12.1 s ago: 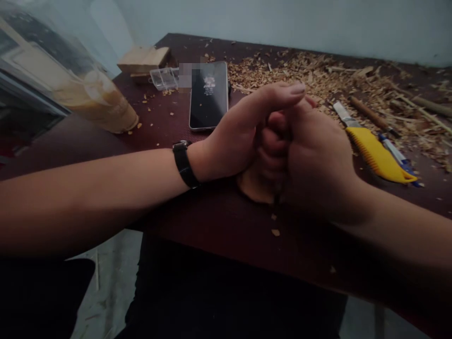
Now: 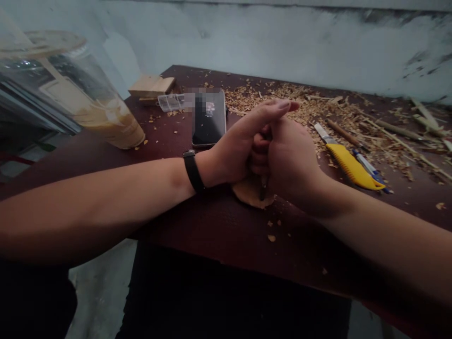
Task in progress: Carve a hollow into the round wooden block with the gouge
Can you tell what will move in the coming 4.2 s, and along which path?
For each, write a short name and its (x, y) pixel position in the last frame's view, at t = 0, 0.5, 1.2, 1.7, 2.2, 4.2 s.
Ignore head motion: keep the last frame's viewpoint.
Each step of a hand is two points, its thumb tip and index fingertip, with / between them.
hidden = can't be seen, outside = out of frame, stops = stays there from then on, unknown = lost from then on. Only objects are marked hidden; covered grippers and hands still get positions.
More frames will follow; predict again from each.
wood carving gouge: hidden (264, 177) (263, 188) (264, 190) (266, 167) (265, 168)

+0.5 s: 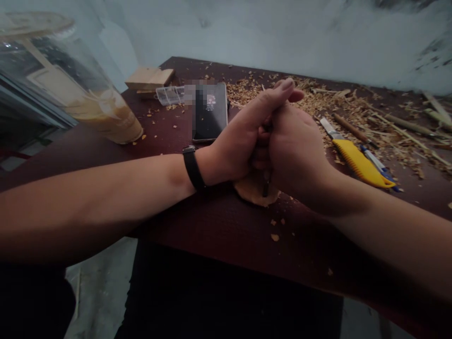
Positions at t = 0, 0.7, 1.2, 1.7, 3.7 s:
wood carving gouge: (267, 174) (266, 185) (267, 187) (270, 163) (268, 165)
left hand: (299, 73)/(306, 99) (297, 108)/(301, 129) (296, 104)/(297, 126) (303, 71)/(306, 82) unknown
right hand: (267, 74)/(262, 124) (263, 122)/(257, 142) (260, 116)/(266, 145) (268, 73)/(272, 109) (268, 71)/(276, 122)

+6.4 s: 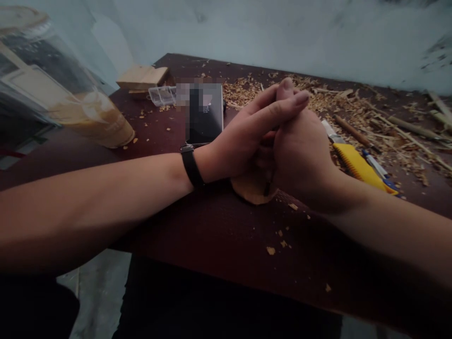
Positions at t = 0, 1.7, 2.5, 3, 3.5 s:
wood carving gouge: (269, 175) (269, 177) (269, 175) (268, 188) (275, 175)
left hand: (308, 83)/(290, 107) (311, 92)/(288, 119) unknown
right hand: (286, 61)/(264, 119) (264, 109)/(261, 129) (271, 79)/(267, 123) (272, 89)/(265, 137) (283, 72)/(274, 118)

